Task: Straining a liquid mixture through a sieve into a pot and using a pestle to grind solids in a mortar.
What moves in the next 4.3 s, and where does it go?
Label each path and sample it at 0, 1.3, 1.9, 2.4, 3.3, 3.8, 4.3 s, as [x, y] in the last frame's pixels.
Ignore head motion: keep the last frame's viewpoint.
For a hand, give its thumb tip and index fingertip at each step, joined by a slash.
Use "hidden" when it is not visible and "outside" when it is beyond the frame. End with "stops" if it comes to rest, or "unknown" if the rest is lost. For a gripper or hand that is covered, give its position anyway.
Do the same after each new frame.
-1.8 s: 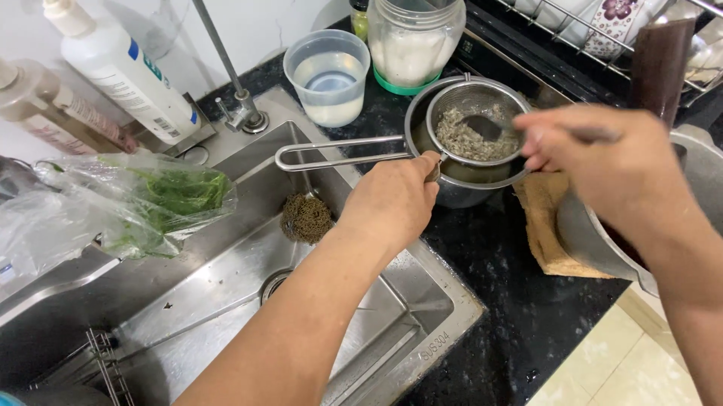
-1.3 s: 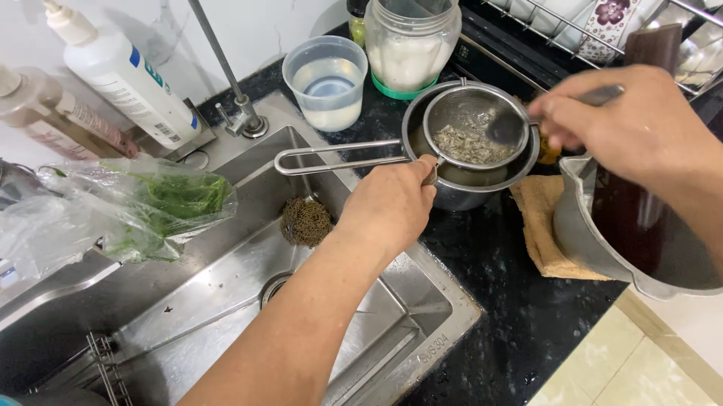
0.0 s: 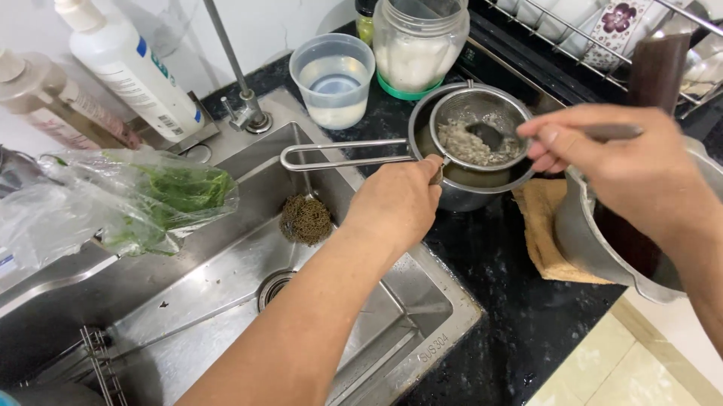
metal spoon: [533, 136] [553, 130] [524, 153] [524, 139] [525, 141] [529, 141] [532, 140]
clear plastic cup: [332, 80] [332, 80] [332, 80] [327, 73] [365, 64] [365, 60] [364, 58]
left hand: [436, 192]/[436, 165] [441, 191]/[442, 162] [318, 22]/[305, 45] [300, 71]/[303, 89] [314, 24]/[306, 46] unknown
right hand: [548, 131]/[529, 130] [559, 130]/[542, 126] [513, 176]/[510, 153] [524, 155]/[518, 138] [533, 151]/[525, 136] stops

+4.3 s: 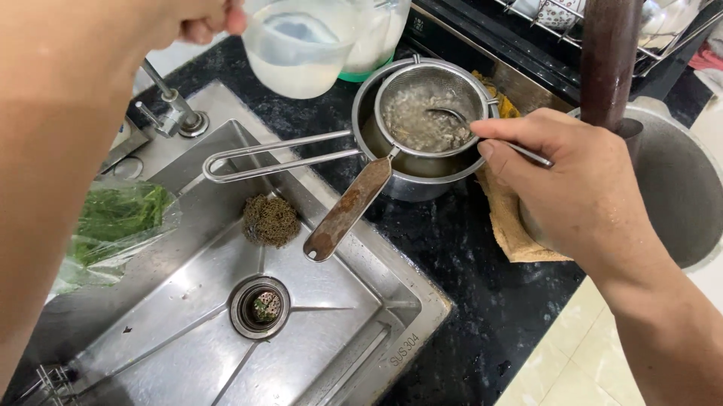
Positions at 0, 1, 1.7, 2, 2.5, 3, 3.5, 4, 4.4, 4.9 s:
metal spoon: [481, 132] [488, 75] [502, 100] [481, 111] [485, 99] [481, 107] [486, 107] [489, 102] [463, 135] [485, 125]
clear plastic cup: [299, 43] [251, 85] stops
left hand: [214, 31]/[228, 24] [338, 190]/[331, 126] [385, 187]/[362, 158] [379, 204]/[375, 156] [379, 198]/[381, 155] stops
right hand: [487, 149]/[479, 129] [510, 66]/[492, 63] [530, 85]/[508, 93] [516, 92]/[491, 99] [504, 106]/[484, 104] [498, 89]/[484, 100] [508, 91]/[485, 106] [517, 100]/[496, 102] [482, 134]/[462, 120] [507, 122]/[486, 115]

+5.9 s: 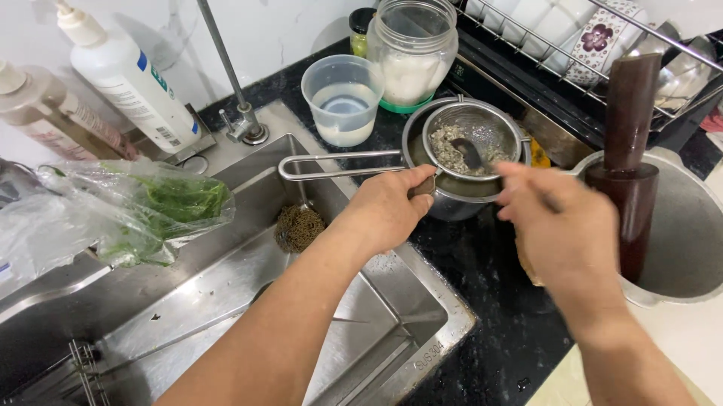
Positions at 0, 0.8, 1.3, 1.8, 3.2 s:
metal spoon: [497, 174] [518, 159] [493, 178] [499, 185] [616, 129]
right hand: [514, 183]/[505, 163] [500, 221]/[491, 189] [503, 225]/[489, 203] [507, 227]/[491, 210] [634, 198]/[635, 137]

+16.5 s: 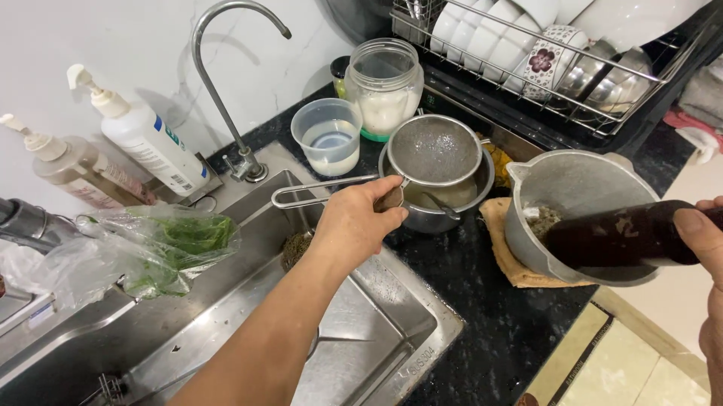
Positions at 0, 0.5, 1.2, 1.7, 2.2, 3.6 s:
mesh sieve with brown handle: [433, 155] [434, 162] [426, 171] stops
clear plastic cup: [328, 136] [328, 136] [328, 136] [312, 144] [305, 117] [533, 155]
dark wooden pestle: hidden hidden [701, 204] [684, 185] [700, 190] [691, 211]
left hand: [404, 215]/[401, 179] [403, 215]/[401, 184] [291, 145]/[282, 153] [290, 143]/[286, 165] [274, 131]/[279, 139] [507, 99]/[503, 97]

